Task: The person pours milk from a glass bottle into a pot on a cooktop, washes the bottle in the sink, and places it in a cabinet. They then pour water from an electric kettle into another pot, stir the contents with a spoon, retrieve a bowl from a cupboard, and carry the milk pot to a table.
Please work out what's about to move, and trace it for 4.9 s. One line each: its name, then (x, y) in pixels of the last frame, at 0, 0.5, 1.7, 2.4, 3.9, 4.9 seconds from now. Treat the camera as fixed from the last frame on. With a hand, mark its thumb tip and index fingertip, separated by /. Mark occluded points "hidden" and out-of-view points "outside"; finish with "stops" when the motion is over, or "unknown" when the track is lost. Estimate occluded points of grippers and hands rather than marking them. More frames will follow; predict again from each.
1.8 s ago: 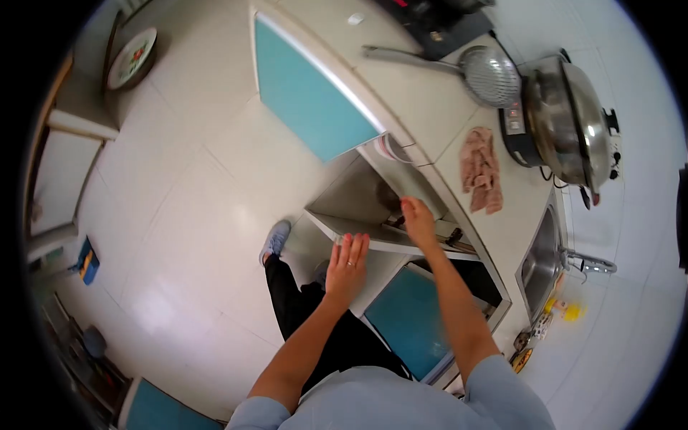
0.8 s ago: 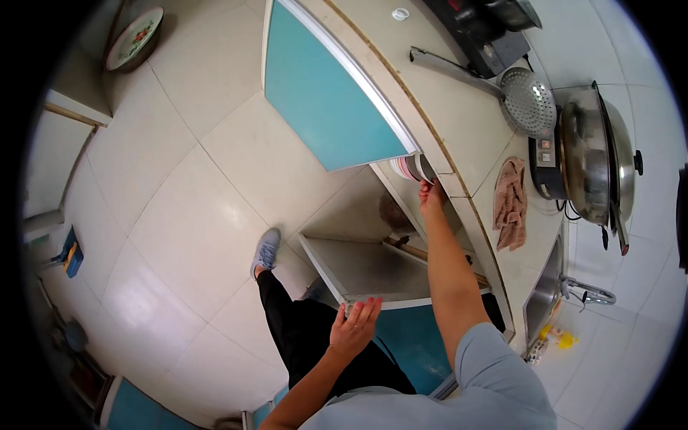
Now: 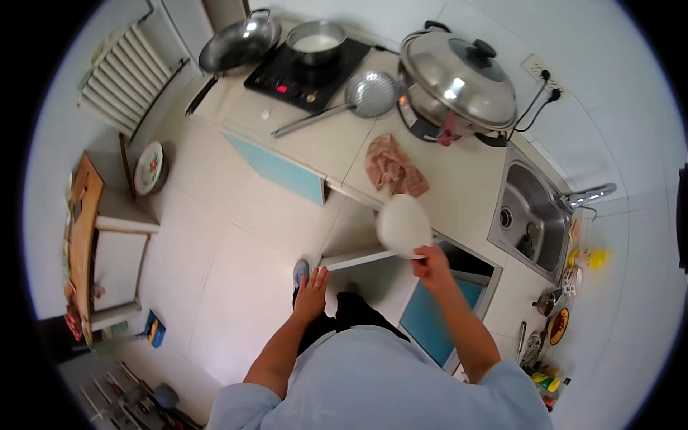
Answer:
teal cabinet door: (360, 259) (360, 226) (351, 203) stops
white bowl: (403, 225) (415, 200) (361, 137) stops
large domed steel lid: (462, 77) (462, 77) (462, 77) (462, 77) (466, 79) outside
steel ladle with red handle: (447, 130) (447, 130) (447, 130) (447, 130) (451, 122) (480, 80)
left hand: (320, 292)/(326, 271) (322, 240)/(322, 218) (256, 130)/(258, 121) (257, 132)/(260, 129) (498, 61)/(495, 48) outside
right hand: (423, 247)/(419, 244) (419, 224)/(420, 219) (394, 195)/(401, 193) (392, 188)/(400, 178) (447, 145)/(450, 114) (487, 113)/(487, 91)

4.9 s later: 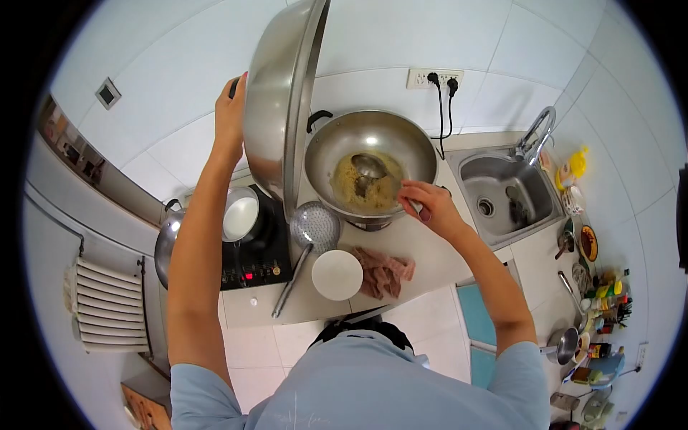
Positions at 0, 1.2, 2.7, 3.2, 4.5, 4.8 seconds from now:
large domed steel lid: (283, 102) (280, 112) (265, 119) (265, 117) (341, 121) (349, 121)
steel ladle with red handle: (393, 185) (382, 145) (408, 154) (418, 157) (416, 178) (415, 185)
left hand: (246, 77)/(254, 82) (247, 89)/(255, 91) (262, 100)/(265, 99) (264, 104)/(266, 102) (306, 76)/(300, 83) (312, 77)/(304, 82)
right hand: (419, 208)/(407, 195) (387, 152)/(389, 148) (418, 154)/(418, 149) (431, 159)/(431, 153) (447, 211)/(437, 198) (421, 215)/(413, 199)

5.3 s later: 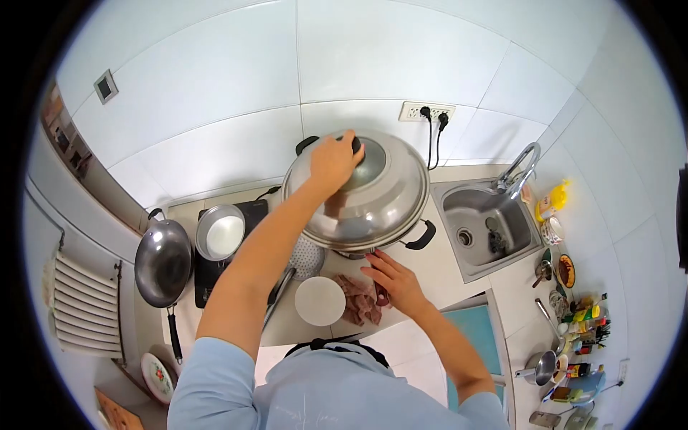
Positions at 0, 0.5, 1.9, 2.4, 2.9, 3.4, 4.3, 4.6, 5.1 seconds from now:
left hand: (363, 146)/(349, 138) (382, 167)/(361, 144) (255, 328)/(249, 303) (257, 322)/(252, 294) stops
right hand: (381, 282)/(370, 274) (415, 319)/(410, 305) (370, 310)/(375, 287) (370, 307)/(374, 291) stops

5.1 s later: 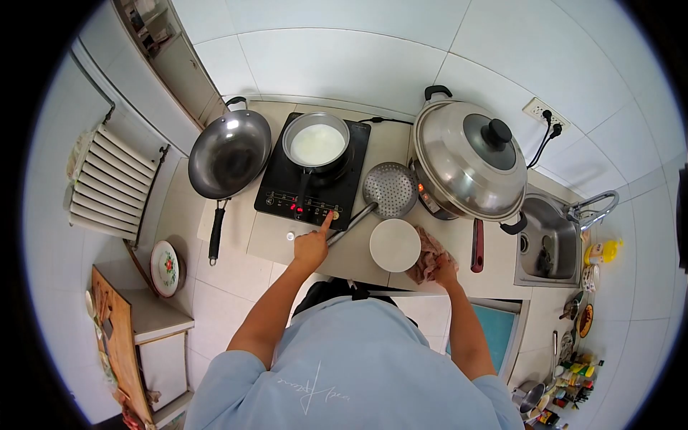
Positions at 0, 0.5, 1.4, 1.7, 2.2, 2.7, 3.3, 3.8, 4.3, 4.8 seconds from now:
small milk saucepan with black handle: (316, 141) (316, 141) (315, 142) (315, 140) (288, 140) (159, 233) (121, 318) (110, 316) stops
left hand: (320, 242)/(330, 211) (322, 241)/(332, 209) (310, 196)/(293, 185) (314, 180)/(310, 196) (283, 194)/(281, 209) (181, 287)/(187, 301) (145, 339)/(153, 347) (126, 319)/(133, 323) (124, 316)/(130, 317) (128, 305)/(131, 308)
right hand: (433, 268)/(437, 259) (433, 267)/(437, 259) (430, 269)/(438, 252) (428, 271)/(436, 259) (436, 266)/(438, 254) (445, 286)/(449, 283) (261, 312)/(260, 307) (187, 265)/(187, 263) (194, 278)/(195, 276) (245, 351)/(245, 348)

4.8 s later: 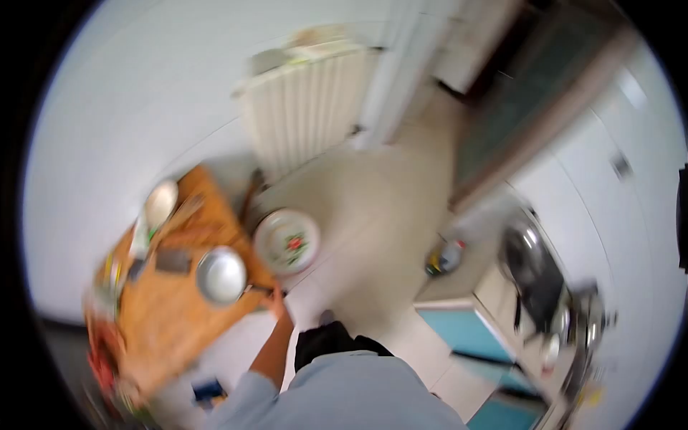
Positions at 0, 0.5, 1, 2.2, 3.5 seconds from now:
dark wok with long black handle: (523, 254) (523, 254) (523, 254) (561, 288) hidden
left hand: (280, 285)/(274, 287) (390, 341)/(380, 344) (497, 331)/(487, 340) (547, 346)/(545, 345) outside
right hand: (422, 395)/(421, 392) outside outside outside outside

